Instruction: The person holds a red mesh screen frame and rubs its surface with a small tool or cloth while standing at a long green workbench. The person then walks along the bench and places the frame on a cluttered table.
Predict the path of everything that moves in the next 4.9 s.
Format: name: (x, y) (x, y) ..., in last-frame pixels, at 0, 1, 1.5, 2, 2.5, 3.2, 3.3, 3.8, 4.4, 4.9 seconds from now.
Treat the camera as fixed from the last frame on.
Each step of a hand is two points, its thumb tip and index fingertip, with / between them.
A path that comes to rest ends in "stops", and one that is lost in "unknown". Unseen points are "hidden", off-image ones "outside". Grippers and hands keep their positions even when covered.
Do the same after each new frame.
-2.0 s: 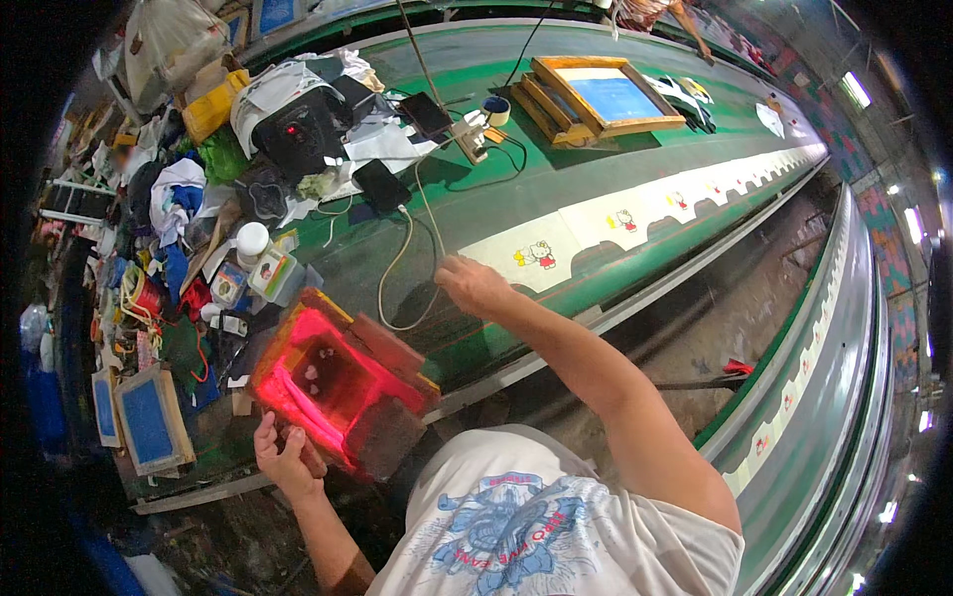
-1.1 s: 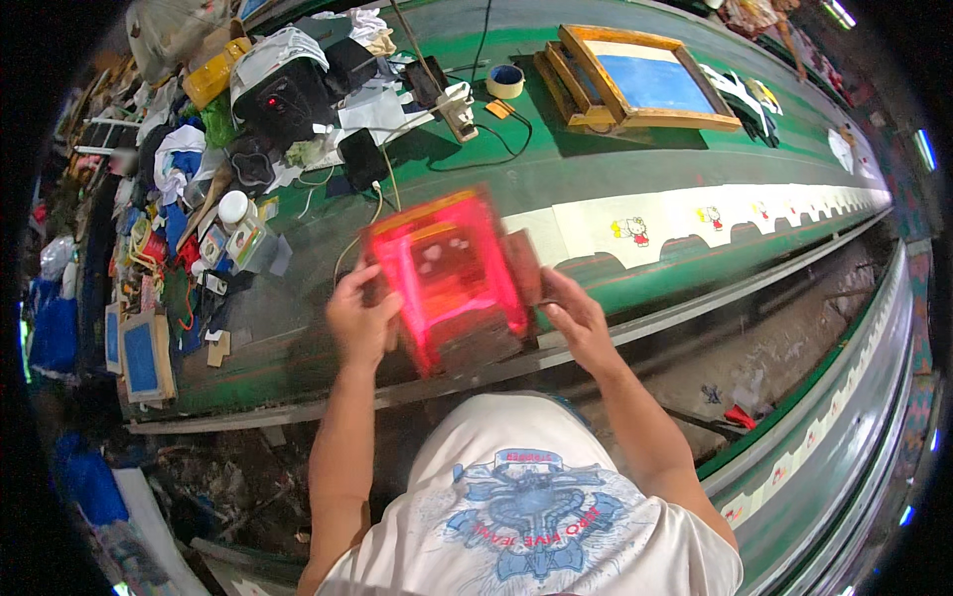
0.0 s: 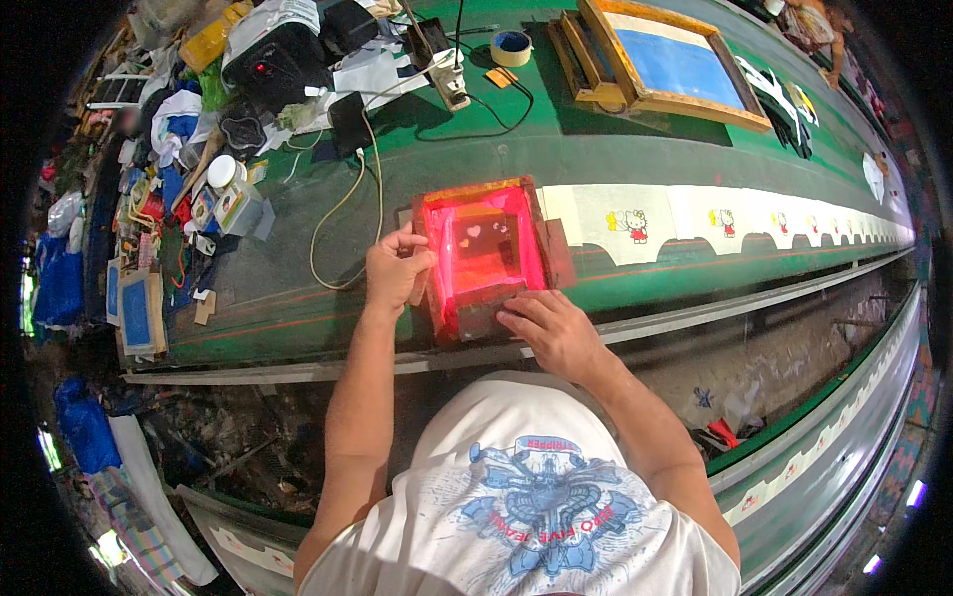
red mesh screen frame: (484, 259) (485, 256) (488, 258) (489, 256) (597, 241) (623, 242) (623, 241) (621, 239) stops
small dark squeegee: (490, 319) (500, 272) (484, 268) (495, 314) (610, 296) (640, 294) (642, 291) (637, 291) (624, 213) (624, 220)
left hand: (432, 257)/(425, 243) (435, 252)/(429, 240) (441, 255)/(431, 233) (436, 254)/(431, 234) (544, 239)/(536, 217) (557, 247)/(549, 231) (555, 244)/(546, 227) (564, 239)/(553, 222) (572, 238)/(563, 222) (571, 238)/(562, 226)
right hand: (523, 336)/(503, 313) (522, 276)/(499, 259) (511, 280)/(480, 256) (521, 330)/(498, 306) (635, 306)/(629, 288) (668, 307)/(666, 294) (668, 302)/(664, 288) (654, 304)/(639, 283) (651, 215)/(627, 195) (645, 233)/(624, 209)

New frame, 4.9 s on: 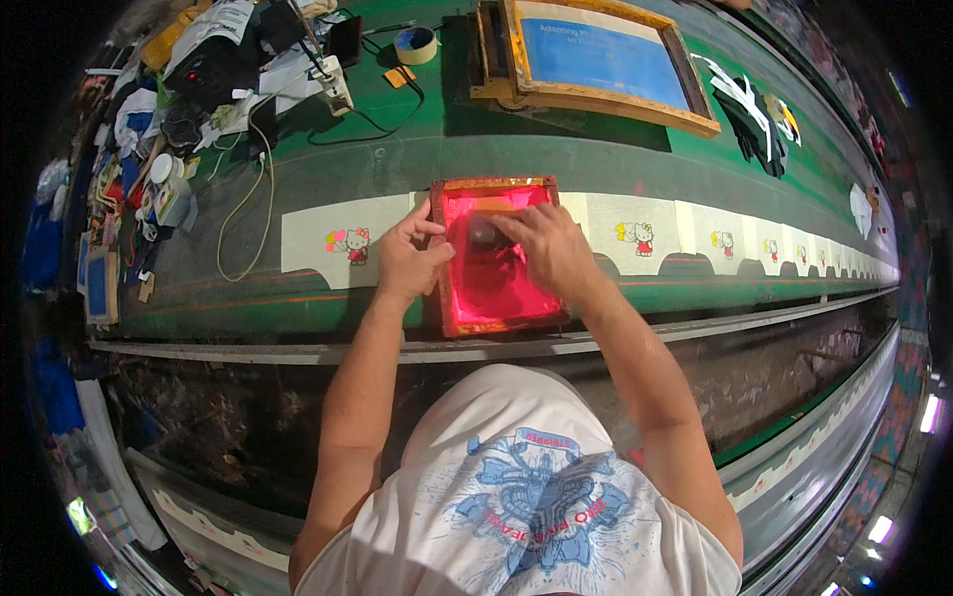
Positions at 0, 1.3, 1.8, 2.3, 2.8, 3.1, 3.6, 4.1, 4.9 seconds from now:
red mesh screen frame: (499, 255) (624, 251) (630, 252) (622, 252) (622, 254) (630, 253) (680, 251) (718, 254) (706, 254)
small dark squeegee: (499, 231) (628, 303) (641, 304) (639, 258) (636, 267) (634, 303) (685, 298) (726, 297) (724, 291)
left hand: (448, 247)/(440, 234) (575, 240)/(570, 225) (574, 243)/(567, 229) (583, 240)/(576, 228) (583, 242)/(576, 233) (582, 239)/(575, 229) (638, 238)/(635, 226) (678, 244)/(674, 232) (682, 244)/(679, 232)
right hand: (524, 246)/(498, 218) (650, 317)/(648, 301) (662, 317)/(660, 301) (659, 266)/(645, 248) (654, 282)/(637, 256) (654, 319)/(639, 294) (697, 312)/(702, 295) (738, 311)/(743, 294) (735, 296)/(727, 280)

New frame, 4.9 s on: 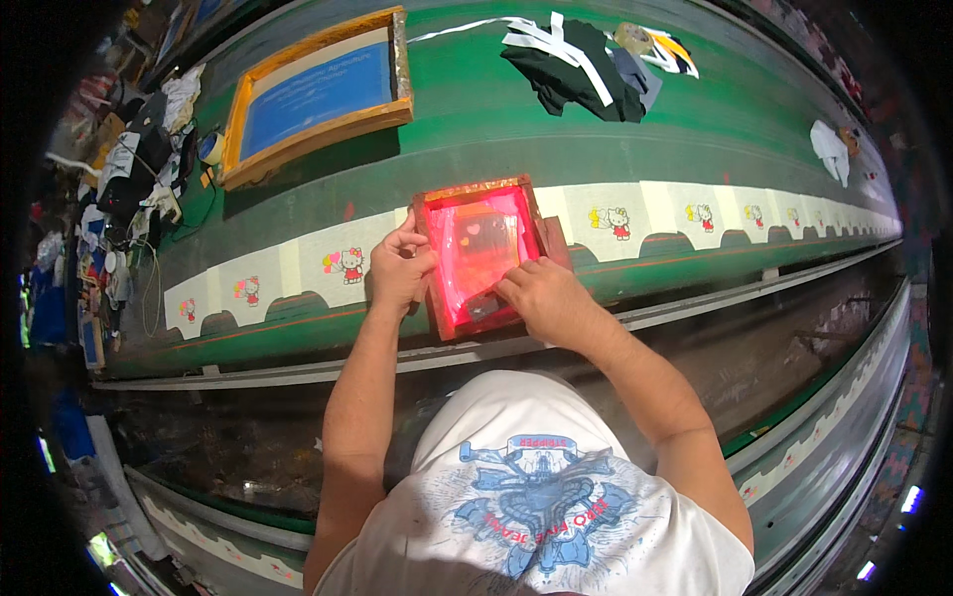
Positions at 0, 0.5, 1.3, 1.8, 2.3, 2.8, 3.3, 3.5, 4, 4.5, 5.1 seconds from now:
red mesh screen frame: (482, 256) (489, 259) (488, 257) (564, 240) (608, 238) (610, 239) (601, 241) (603, 243) (610, 239) (668, 231) (697, 229)
small dark squeegee: (496, 301) (487, 213) (493, 316) (572, 295) (620, 289) (625, 288) (609, 202) (611, 230) (621, 293) (680, 279) (712, 271)
left hand: (436, 254)/(424, 242) (441, 253)/(432, 245) (441, 252)/(431, 244) (513, 235)/(504, 223) (553, 234)/(541, 219) (556, 236)/(546, 222) (558, 235)/(548, 224) (562, 236)/(552, 227) (565, 238)/(556, 222) (625, 229)/(619, 214) (654, 231)/(647, 206)
right hand: (522, 305)/(501, 286) (511, 214)/(489, 197) (524, 333)/(494, 304) (602, 309)/(594, 288) (648, 305)/(641, 285) (638, 296)/(630, 276) (630, 211)/(613, 189) (631, 245)/(612, 220) (644, 307)/(628, 282) (695, 293)/(693, 274) (729, 284)/(727, 267)

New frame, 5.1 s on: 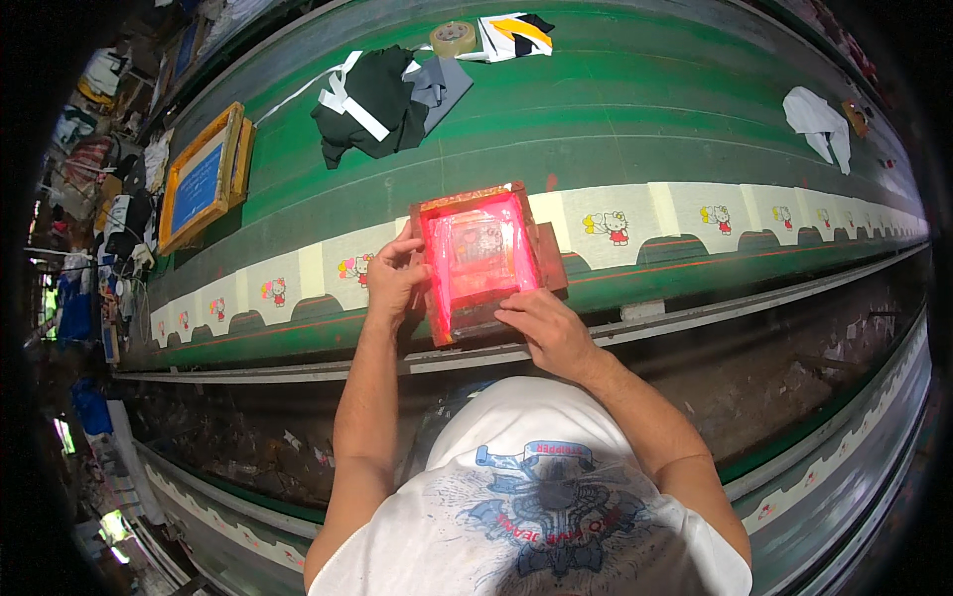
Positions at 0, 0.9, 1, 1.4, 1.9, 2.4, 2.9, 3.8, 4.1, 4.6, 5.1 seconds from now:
red mesh screen frame: (481, 262) (488, 265) (489, 266) (488, 267) (488, 261) (597, 244) (609, 243) (604, 247) (604, 250) (608, 246) (671, 235)
small dark squeegee: (482, 317) (490, 267) (482, 240) (486, 277) (492, 315) (606, 297) (618, 291) (609, 211) (609, 238) (618, 296) (681, 283)
left hand: (431, 269)/(423, 242) (443, 266)/(434, 249) (444, 264)/(435, 249) (447, 265)/(439, 244) (444, 260)/(439, 242) (543, 241)/(538, 224) (550, 245)/(542, 229) (558, 244)/(549, 230) (560, 244)/(552, 232) (561, 241)/(552, 231) (621, 229)/(614, 214)
right hand: (530, 331)/(504, 313) (518, 270)/(490, 257) (512, 244)/(484, 229) (511, 290)/(482, 266) (518, 329)/(500, 306) (630, 310)/(622, 293) (652, 305)/(640, 290) (634, 217)/(612, 200) (633, 249)/(608, 225) (639, 308)/(623, 287) (701, 293)/(697, 276)

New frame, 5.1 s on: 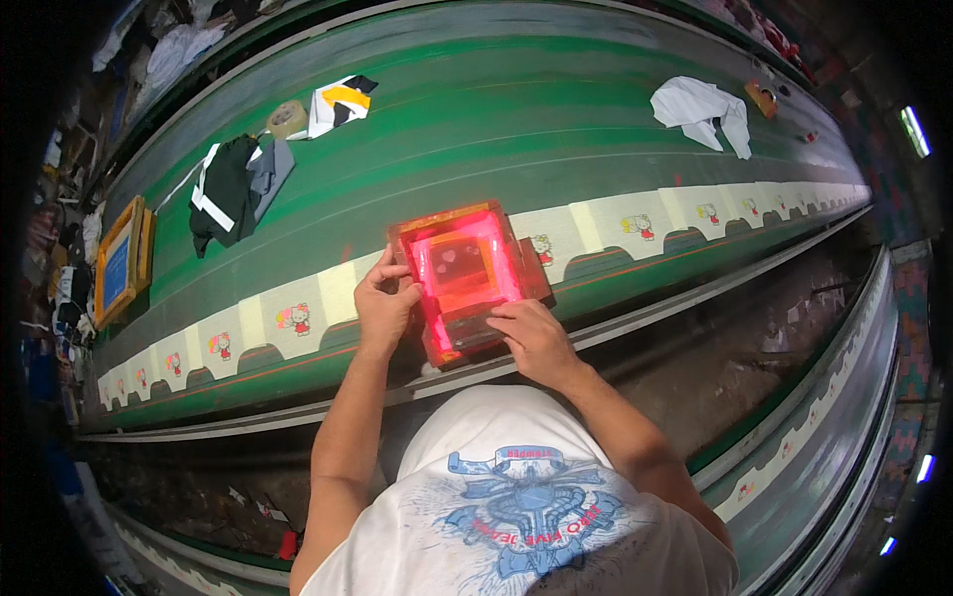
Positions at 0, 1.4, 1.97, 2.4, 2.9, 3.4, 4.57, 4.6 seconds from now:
red mesh screen frame: (466, 282) (529, 265) (529, 268) (532, 271) (536, 266) (623, 241) (628, 250) (628, 248)
small dark squeegee: (476, 331) (545, 306) (528, 230) (536, 290) (543, 309) (637, 281) (636, 242) (634, 231)
left hand: (419, 284)/(409, 270) (473, 269)/(461, 256) (483, 270)/(473, 261) (490, 272)/(479, 263) (486, 274)/(480, 257) (580, 249)/(577, 230) (595, 251)/(587, 238) (594, 249)/(586, 237)
right hand: (508, 337)/(493, 321) (566, 312)/(548, 299) (549, 230)/(524, 217) (559, 297)/(534, 281) (571, 316)/(556, 301) (660, 286)/(651, 274) (655, 239)/(640, 233) (653, 231)/(638, 224)

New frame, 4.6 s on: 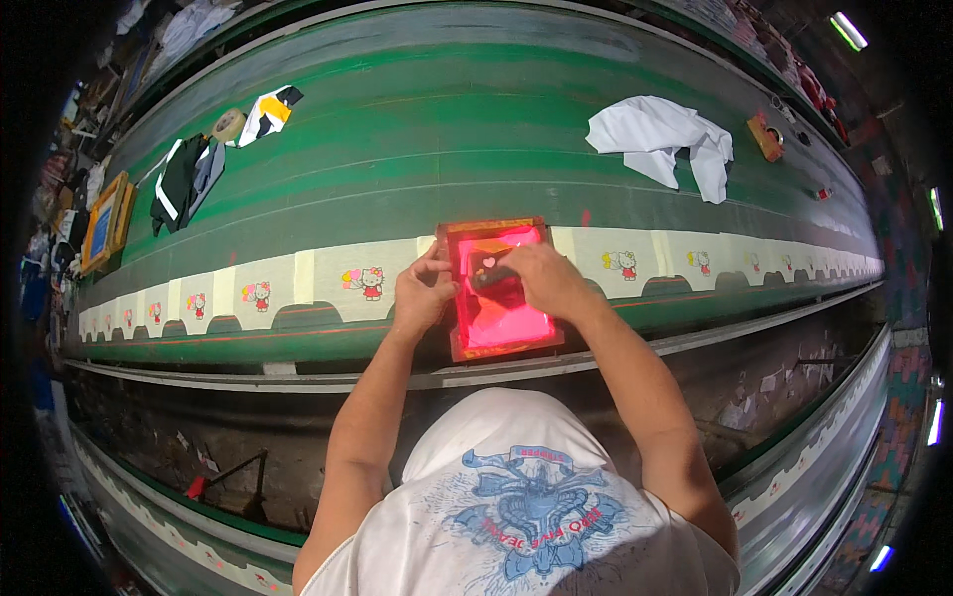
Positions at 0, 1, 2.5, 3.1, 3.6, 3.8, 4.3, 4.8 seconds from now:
red mesh screen frame: (499, 289) (504, 281) (610, 277) (606, 278) (614, 277) (618, 277) (688, 269) (697, 271)
small dark squeegee: (497, 273) (506, 329) (627, 313) (615, 272) (624, 321) (624, 320) (696, 309) (708, 307)
left hand: (454, 285)/(449, 270) (455, 282)/(454, 263) (572, 275)/(566, 262) (573, 277)/(567, 261) (570, 277)/(566, 260) (573, 271)/(573, 260) (653, 268)/(649, 250) (663, 270)/(658, 253)
right hand: (523, 275)/(505, 265) (534, 345)/(523, 325) (640, 318)/(627, 307) (623, 281)/(610, 266) (634, 330)/(623, 312) (640, 331)/(634, 312) (709, 322)/(704, 307) (722, 317)/(717, 305)

